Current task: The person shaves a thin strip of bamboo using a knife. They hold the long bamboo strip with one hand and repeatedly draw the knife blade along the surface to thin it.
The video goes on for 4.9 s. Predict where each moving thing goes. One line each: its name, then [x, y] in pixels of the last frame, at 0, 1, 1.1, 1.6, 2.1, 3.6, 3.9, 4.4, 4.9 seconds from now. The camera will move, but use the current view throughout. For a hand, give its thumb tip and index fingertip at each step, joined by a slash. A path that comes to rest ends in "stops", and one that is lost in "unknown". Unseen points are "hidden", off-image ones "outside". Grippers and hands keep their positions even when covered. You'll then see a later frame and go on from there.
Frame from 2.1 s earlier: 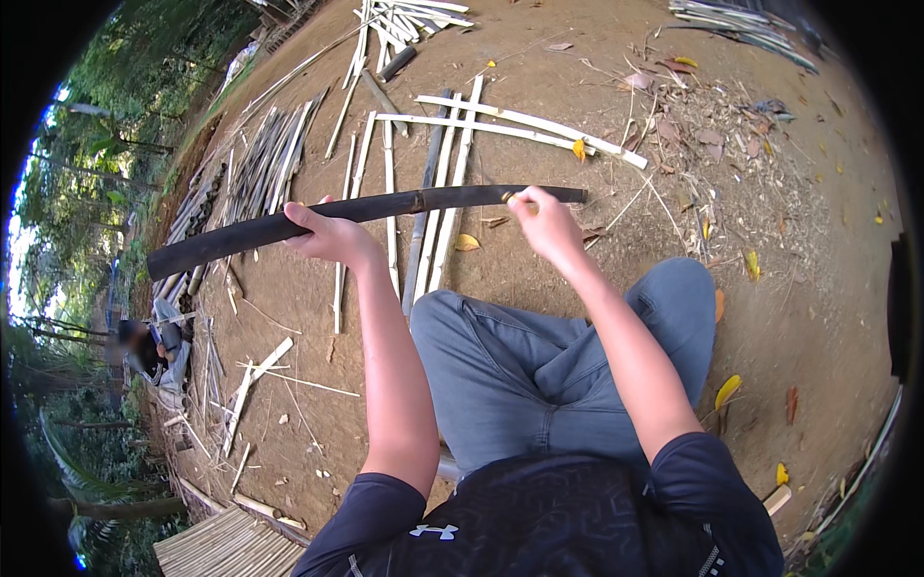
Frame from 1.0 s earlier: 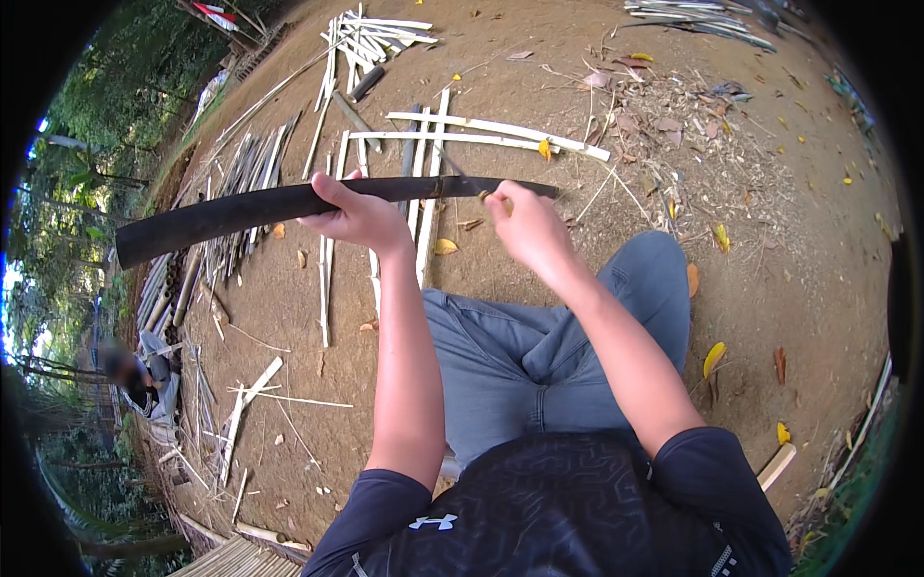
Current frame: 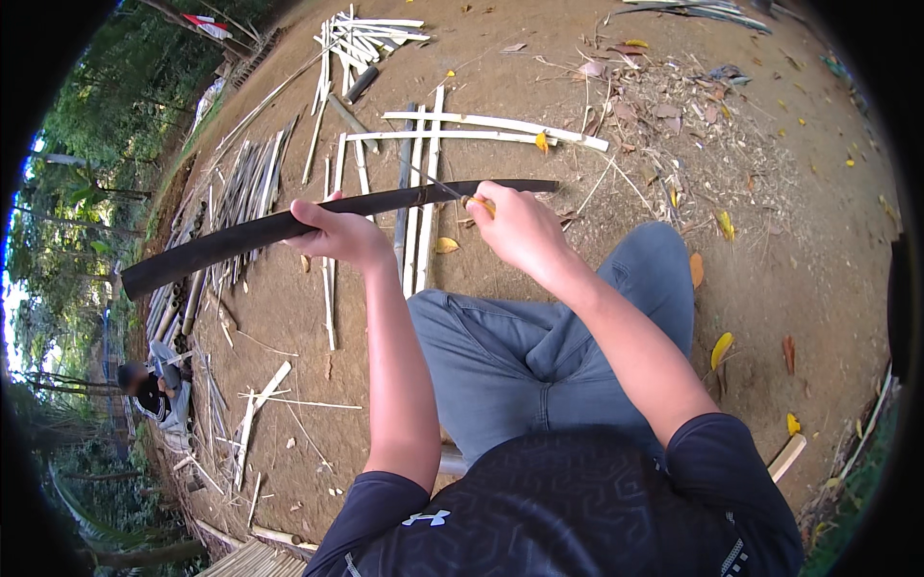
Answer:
long bamboo strip with dark outer skin: [372, 203] [372, 212] [370, 213] [363, 222] stops
knife with yellow handle: [459, 195] [505, 194] [504, 197] [498, 202] [484, 200] [560, 195] [530, 192] [561, 205] [472, 196]
left hand: [291, 207]/[294, 208] [285, 217]/[289, 222] [283, 218]/[290, 222] [276, 234]/[276, 239] [275, 235]/[276, 239] [272, 237]/[270, 248] [274, 232]/[278, 239] [281, 243]/[285, 247] [289, 232]/[287, 235]
right hand: [481, 205]/[488, 209] [507, 206]/[514, 210] [508, 206]/[514, 210] [501, 213]/[505, 215] [506, 209]/[510, 209] [563, 202]/[567, 203] [542, 200]/[548, 200] [559, 215]/[570, 212] [492, 212]/[499, 214]

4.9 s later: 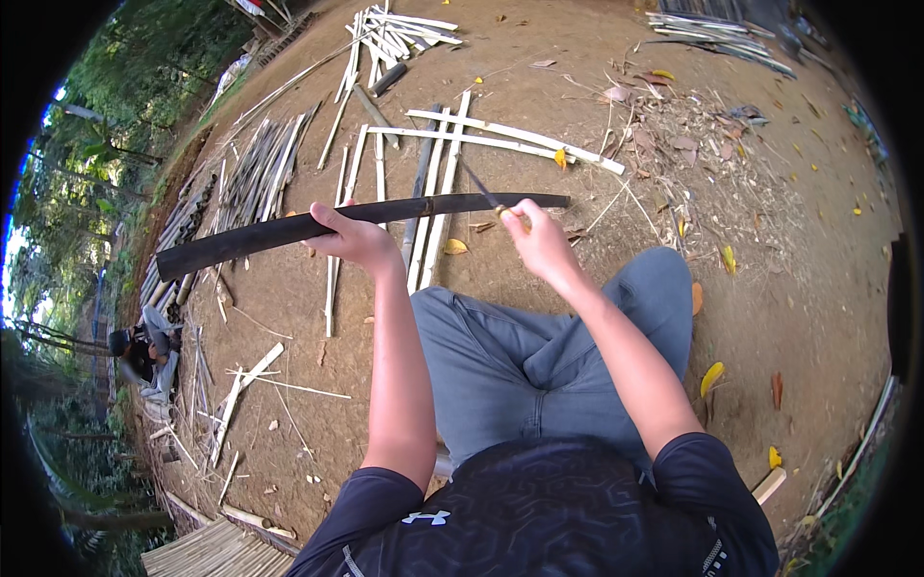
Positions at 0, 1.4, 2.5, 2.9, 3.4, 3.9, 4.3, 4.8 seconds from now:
knife with yellow handle: [492, 201] [519, 215] [516, 210] [463, 210] [452, 213] [479, 209] [470, 208] [470, 200]
left hand: [313, 209]/[307, 212] [319, 203]/[315, 209] [255, 193]/[291, 188] [259, 190]/[291, 186] [263, 199]/[282, 197] [263, 209]/[286, 210] [266, 182]/[302, 184] [264, 192]/[290, 193]
right hand: [510, 218]/[516, 221] [524, 230]/[528, 235] [531, 228]/[535, 228] [479, 220]/[487, 215] [456, 224]/[463, 220] [477, 226]/[482, 223] [489, 224]/[496, 215] [467, 223]/[471, 222]

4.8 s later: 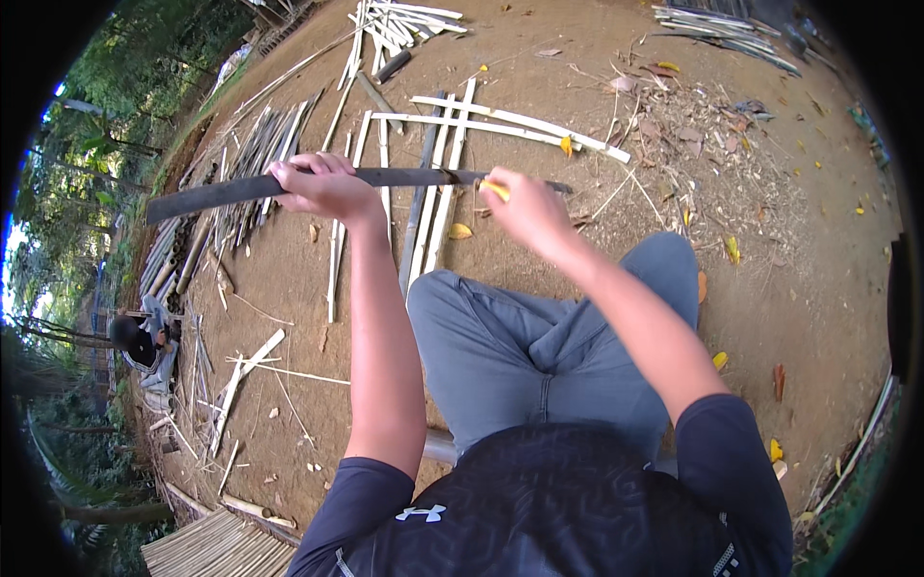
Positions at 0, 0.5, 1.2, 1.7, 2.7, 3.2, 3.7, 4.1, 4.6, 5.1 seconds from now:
long bamboo strip with dark outer skin: [396, 177] [392, 186] [390, 179] [390, 183] [414, 173] [411, 176] [403, 175] [398, 181] [398, 184] [399, 189]
knife with yellow handle: [479, 180] [494, 186] [464, 187] [463, 190] [489, 191] [495, 194] [467, 188] [449, 189] [485, 191] [470, 199]
left hand: [271, 167]/[298, 169] [276, 178]/[297, 181] [271, 174]/[291, 167] [277, 180]/[287, 173] [290, 190]/[310, 168] [303, 183]/[319, 174] [295, 179]/[301, 173] [292, 189]/[306, 182] [289, 197]/[306, 191] [289, 209]/[307, 197]
right hand: [476, 203]/[480, 202] [499, 194]/[503, 193] [481, 196]/[485, 197] [485, 195]/[491, 193] [504, 212]/[512, 211] [507, 208]/[513, 215] [487, 199]/[497, 202] [479, 202]/[484, 198] [475, 209]/[479, 205] [481, 213]/[486, 212]

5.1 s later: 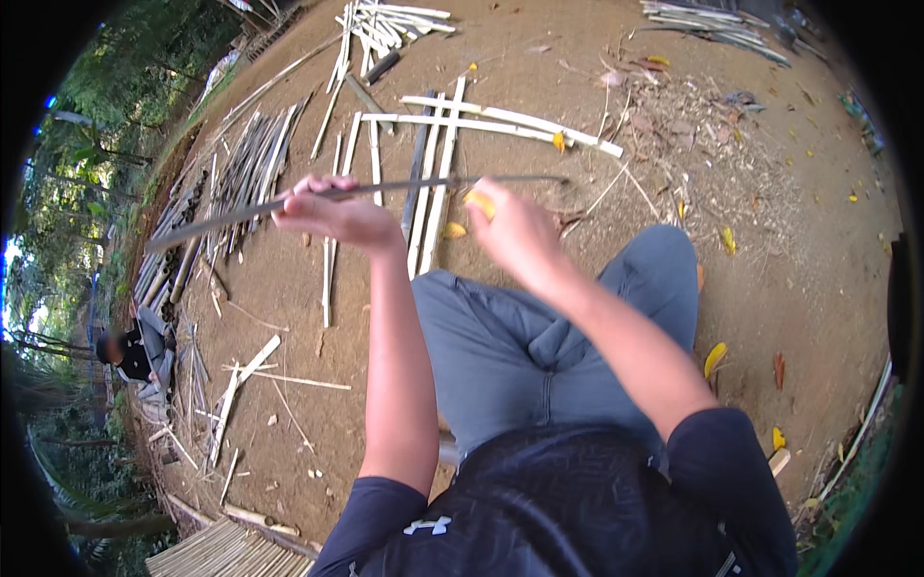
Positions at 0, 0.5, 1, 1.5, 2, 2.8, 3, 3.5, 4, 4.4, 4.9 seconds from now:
knife with yellow handle: [465, 195] [461, 190] [472, 186] [442, 197] [455, 209] [505, 204] [523, 206] [530, 193] [527, 202] [484, 191] [442, 212]
left hand: [280, 208]/[299, 196] [281, 192]/[301, 180] [272, 202]/[291, 191] [272, 209]/[293, 198] [275, 219]/[297, 204] [282, 213]/[300, 195] [276, 210]/[297, 196] [267, 190]/[284, 189] [264, 190]/[276, 190] [268, 212]/[290, 183] [268, 229]/[286, 195]
right hand: [477, 208]/[481, 208] [486, 207]/[487, 206] [471, 205]/[472, 201] [461, 210]/[464, 209] [472, 217]/[473, 215] [507, 210]/[514, 210] [517, 210]/[523, 210] [527, 202]/[532, 203] [536, 214]/[543, 213] [498, 204]/[503, 199] [474, 220]/[475, 220]

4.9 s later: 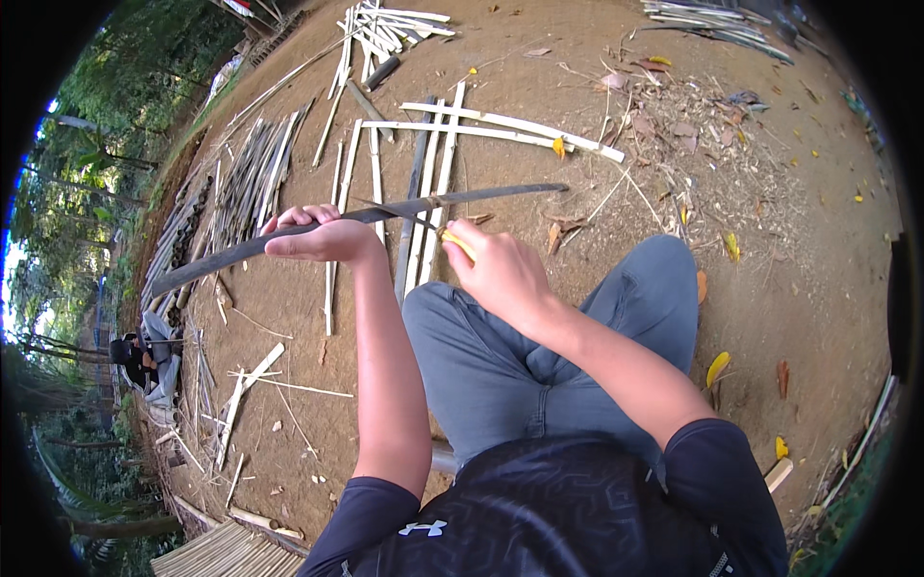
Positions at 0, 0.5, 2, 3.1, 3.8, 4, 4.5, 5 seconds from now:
long bamboo strip with dark outer skin: [387, 211] [388, 211] [398, 164] [415, 154] [410, 146] [407, 147] [403, 145] [342, 87]
knife with yellow handle: [435, 229] [457, 220] [486, 179] [503, 172] [498, 165] [493, 164] [498, 160] [528, 161]
left hand: [261, 253]/[279, 217] [266, 256]/[281, 210] [283, 148]/[285, 156] [305, 122]/[307, 128] [312, 104]/[310, 113] [310, 105]/[310, 111] [321, 101]/[318, 105] [359, 70]/[353, 83]
right hand: [466, 237]/[468, 236] [482, 230]/[483, 220] [505, 196]/[515, 216] [516, 185]/[530, 209] [501, 172]/[521, 193] [503, 172]/[521, 186] [509, 169]/[531, 181] [534, 168]/[556, 181]

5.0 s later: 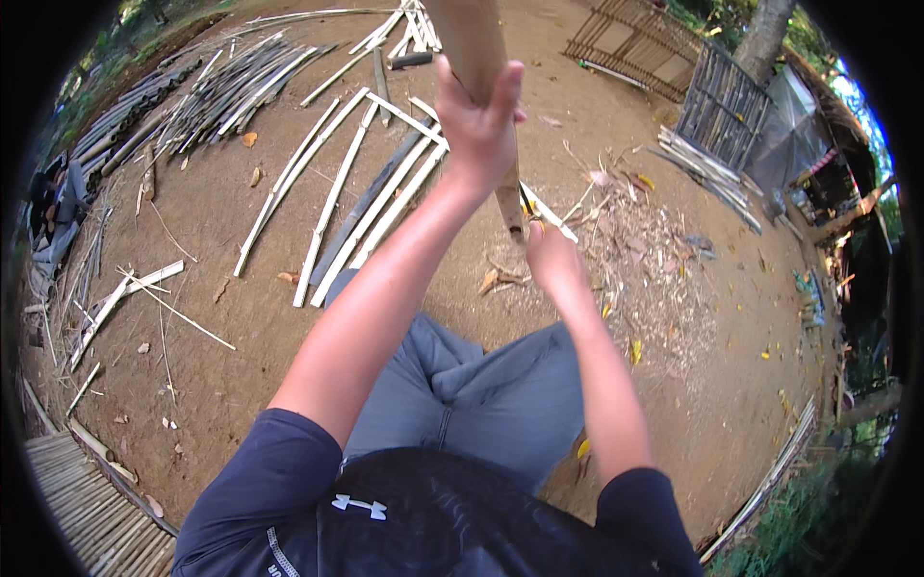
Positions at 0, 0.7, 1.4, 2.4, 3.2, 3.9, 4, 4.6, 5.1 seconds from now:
long bamboo strip with dark outer skin: [484, 65] [503, 152] [482, 127] [470, 141] [457, 143] [458, 143] [456, 145] [446, 148] [441, 147]
knife with yellow handle: [528, 211] [521, 210] [517, 231] [516, 229] [493, 221] [508, 243] [494, 215] [505, 230] [497, 226]
left hand: [518, 68]/[487, 68] [496, 54]/[467, 53] [442, 32]/[422, 40] [393, 17]/[393, 35] [369, 21]/[373, 39] [369, 23]/[375, 40] [364, 23]/[373, 39] [340, 29]/[350, 46] [329, 28]/[344, 48]
right hand: [534, 219]/[540, 237] [523, 227]/[523, 249] [512, 234]/[506, 249] [508, 233]/[498, 252] [496, 231]/[487, 243] [506, 241]/[502, 252] [502, 231]/[496, 237] [504, 233]/[501, 244] [497, 236]/[494, 245]

